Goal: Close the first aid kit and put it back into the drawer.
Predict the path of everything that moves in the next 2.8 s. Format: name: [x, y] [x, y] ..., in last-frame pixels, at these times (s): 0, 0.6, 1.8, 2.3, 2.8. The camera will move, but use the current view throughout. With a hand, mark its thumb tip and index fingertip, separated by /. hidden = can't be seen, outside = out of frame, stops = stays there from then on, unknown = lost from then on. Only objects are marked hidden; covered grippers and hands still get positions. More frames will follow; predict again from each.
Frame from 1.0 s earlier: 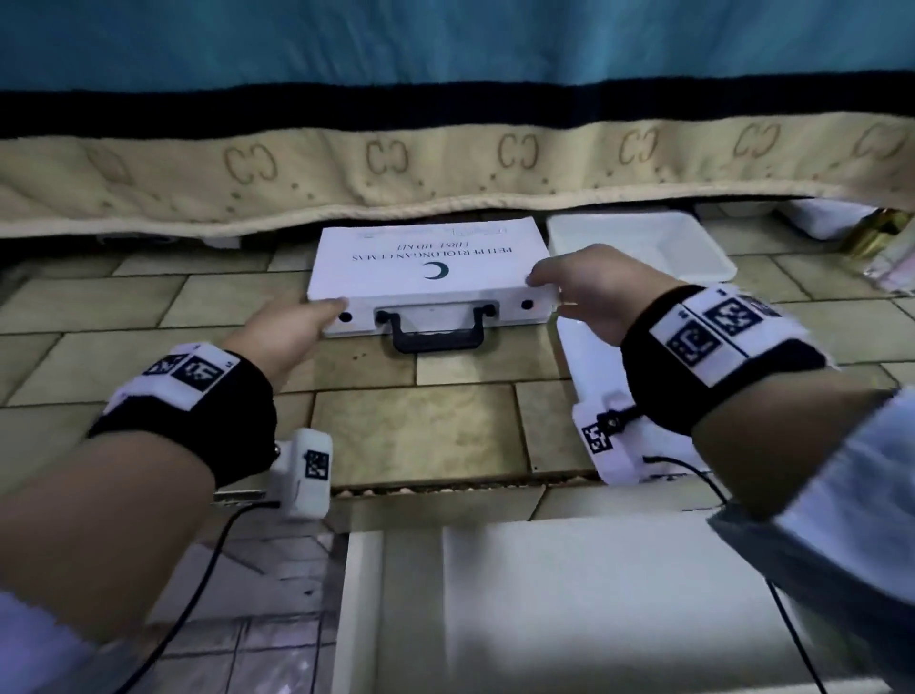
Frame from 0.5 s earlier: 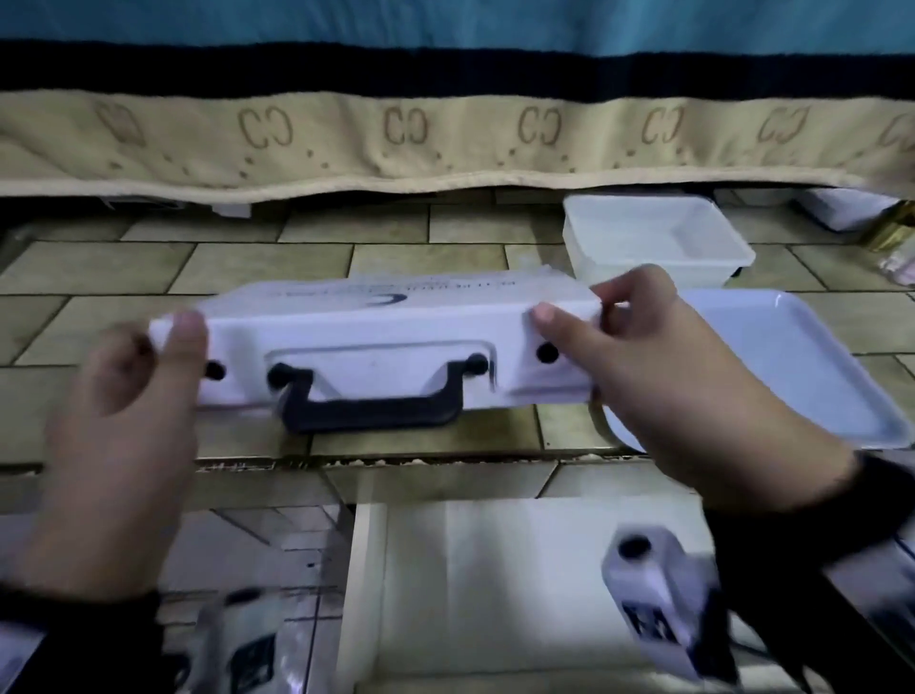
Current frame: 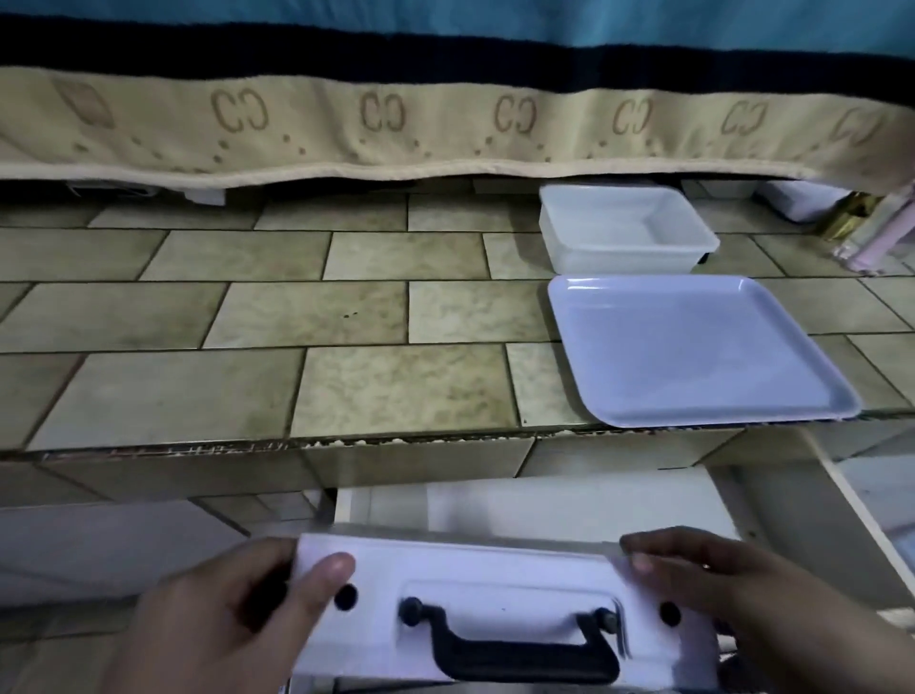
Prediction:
white first aid kit: [503, 601] [490, 534] [529, 469] stops
white plastic tub: [625, 229] [625, 229] [632, 209] outside [780, 556]
left hand: [387, 582]/[362, 570] [457, 595]/[432, 596] [589, 222]/[576, 214] [852, 332]/[839, 238] [722, 617]/[703, 541]
right hand: [626, 627]/[608, 582] [589, 534]/[567, 522] [692, 232]/[684, 214] unknown

